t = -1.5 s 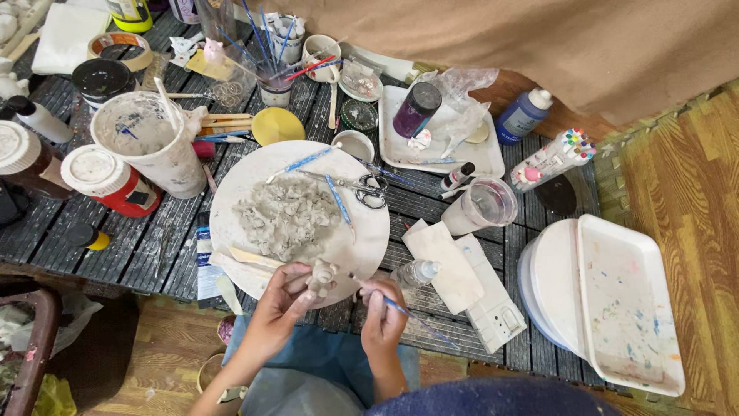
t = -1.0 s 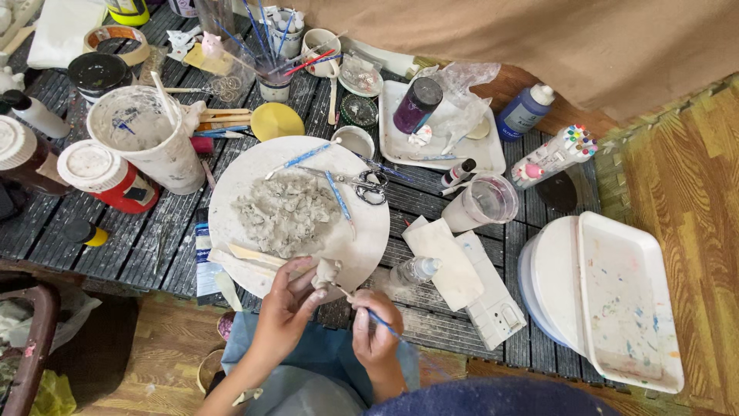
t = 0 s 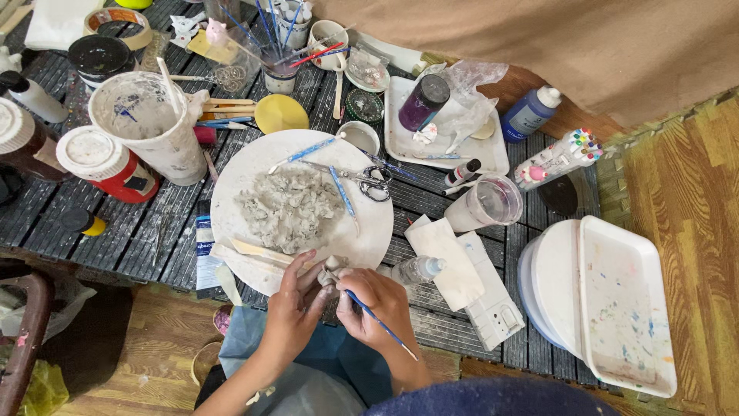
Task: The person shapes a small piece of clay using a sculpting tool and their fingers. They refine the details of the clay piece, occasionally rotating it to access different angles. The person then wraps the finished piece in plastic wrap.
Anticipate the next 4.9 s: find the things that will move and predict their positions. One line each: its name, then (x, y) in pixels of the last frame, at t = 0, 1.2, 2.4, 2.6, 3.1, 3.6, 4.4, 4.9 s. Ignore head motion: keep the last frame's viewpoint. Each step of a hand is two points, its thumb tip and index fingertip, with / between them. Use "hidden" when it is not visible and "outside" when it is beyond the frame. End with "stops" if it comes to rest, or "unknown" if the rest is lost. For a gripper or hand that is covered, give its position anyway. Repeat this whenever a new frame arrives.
thin dark blue paintbrush: (375, 319) (373, 308) (411, 290) (384, 271) (370, 251) stops
left hand: (327, 293)/(310, 253) (328, 293)/(312, 252) (321, 286)/(317, 256) stops
right hand: (340, 290)/(344, 281) (350, 287)/(353, 281) (393, 291)/(396, 284) (370, 274)/(370, 261) (364, 273)/(359, 261) (353, 279)/(350, 266) (355, 284)/(356, 264) (357, 282)/(360, 263)

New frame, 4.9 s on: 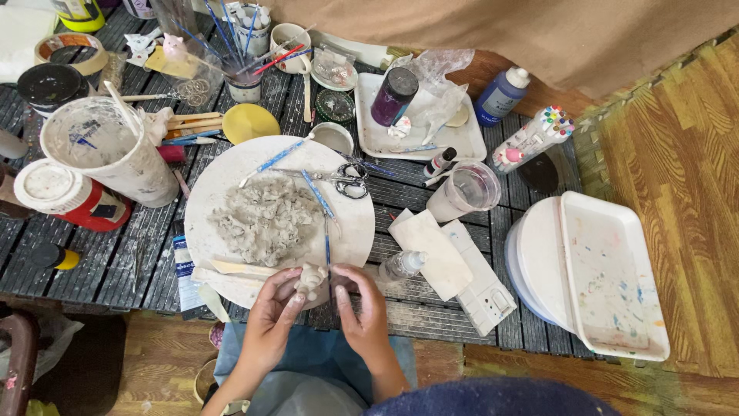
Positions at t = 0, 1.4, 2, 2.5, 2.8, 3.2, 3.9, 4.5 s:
small grey clay figure: (309, 281) (288, 261) (287, 267) (284, 275) (282, 273) (290, 271) (294, 271) (297, 271)
light blue sculpting tool: (318, 195) (328, 220) (365, 251) (363, 248) (358, 254) (371, 252) (369, 255) (368, 266)
left hand: (300, 298)/(299, 272) (273, 274)/(276, 249) (287, 292)/(282, 253) (293, 293)/(285, 259) (293, 290)/(284, 258) (298, 287)/(288, 257) (303, 286)/(293, 257) (307, 285)/(295, 256)
right hand: (339, 289)/(339, 269) (340, 251)/(347, 227) (334, 254)/(335, 252) (341, 252)/(336, 251) (332, 258)/(332, 257) (343, 253)/(340, 257) (343, 257)/(333, 264) (343, 260)/(333, 264)

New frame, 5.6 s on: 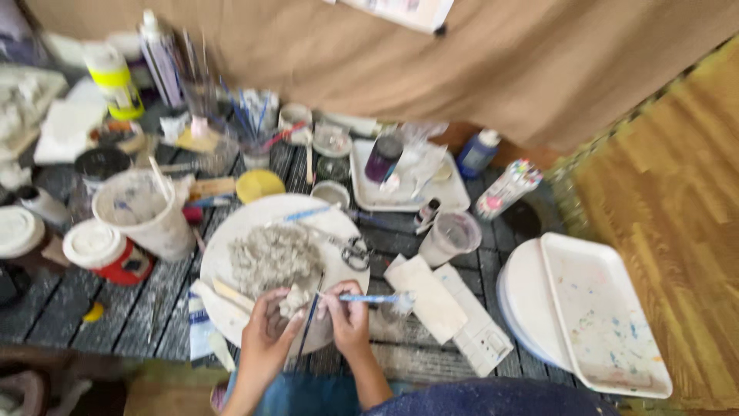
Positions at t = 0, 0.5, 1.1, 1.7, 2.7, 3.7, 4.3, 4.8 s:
light blue sculpting tool: (361, 298) (372, 293) (369, 301) (365, 290) (360, 318) stops
right hand: (329, 295)/(331, 295) (344, 287)/(342, 285) (338, 296)/(339, 292) (336, 294)/(341, 292) (325, 309)/(333, 312) stops

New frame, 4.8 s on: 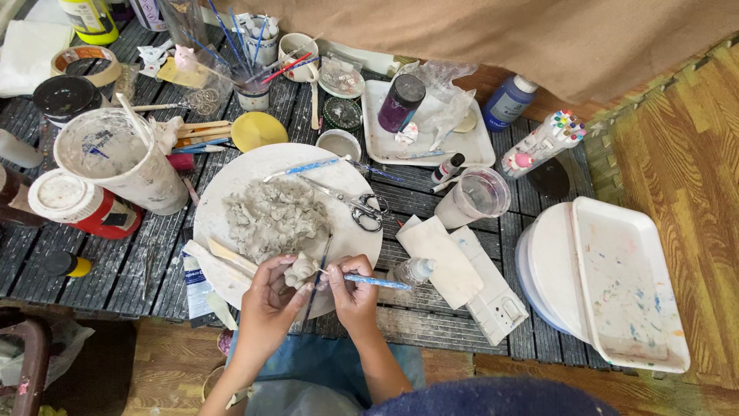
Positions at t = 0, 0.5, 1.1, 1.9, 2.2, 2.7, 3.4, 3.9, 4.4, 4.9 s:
small grey clay figure: (300, 270) (301, 270) (302, 271) (303, 271) (302, 272) (301, 271) (304, 281) (309, 287) stops
light blue sculpting tool: (369, 280) (378, 282) (373, 280) (373, 280) (373, 280) (376, 280) (380, 265) (382, 280) (381, 287) (381, 275)
left hand: (307, 292)/(292, 257) (307, 291)/(293, 257) (309, 291)/(295, 257) (310, 291)/(296, 258) (310, 291)/(294, 259) (308, 291)/(294, 258) (286, 278)/(303, 268) (296, 279)/(308, 272) stops
right hand: (332, 268)/(341, 272) (342, 268)/(350, 273) (335, 269)/(344, 272) (335, 268)/(344, 273) (334, 268)/(343, 273) (339, 269)/(346, 273) (345, 268)/(345, 268) (340, 285)/(351, 278) (342, 288)/(349, 286) (353, 273)/(346, 279)

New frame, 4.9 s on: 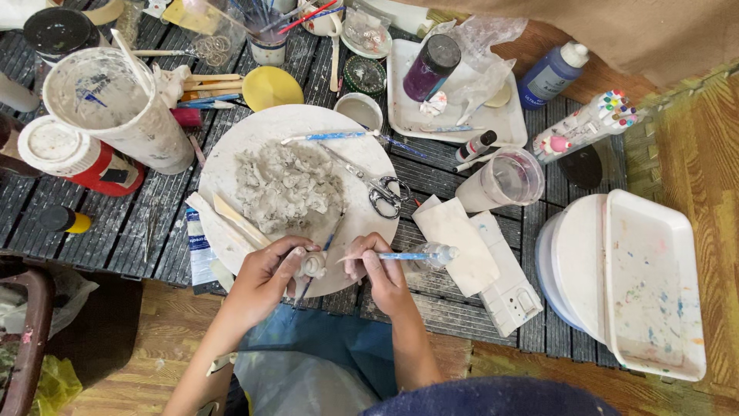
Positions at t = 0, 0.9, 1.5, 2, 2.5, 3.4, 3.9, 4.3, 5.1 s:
light blue sculpting tool: (394, 257) (386, 269) (386, 270) (385, 271) (384, 272) (384, 274) (386, 273) (393, 272) (378, 289)
right hand: (363, 252)/(356, 258) (354, 263)/(358, 262) (354, 264)/(357, 263) (354, 264)/(357, 263) (353, 264)/(355, 263) (351, 266)/(355, 264) (355, 266)/(356, 262) (361, 261)/(363, 257) (355, 262)/(348, 262)

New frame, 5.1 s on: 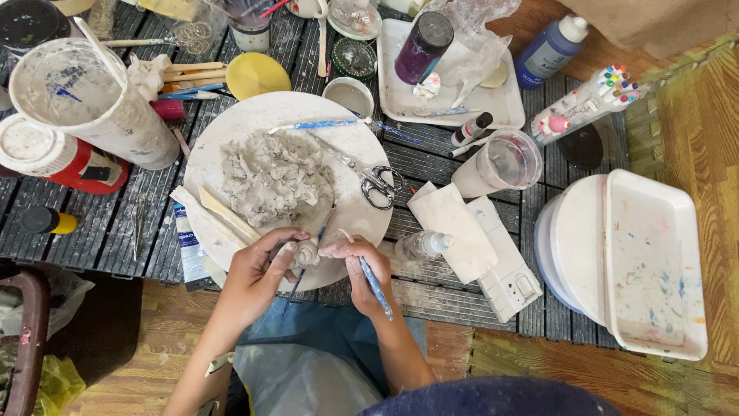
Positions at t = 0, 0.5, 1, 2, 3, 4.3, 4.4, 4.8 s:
small grey clay figure: (305, 253) (295, 245) (293, 242) stops
light blue sculpting tool: (372, 281) (400, 274) (366, 273) (363, 270) (369, 266) stops
left hand: (293, 249)/(302, 236) (283, 249)/(293, 229) (274, 248)/(279, 223) (280, 250)/(284, 224) stops
right hand: (348, 254)/(341, 254) (368, 258)/(356, 254) (330, 259)/(338, 256) (328, 256)/(333, 252) stops

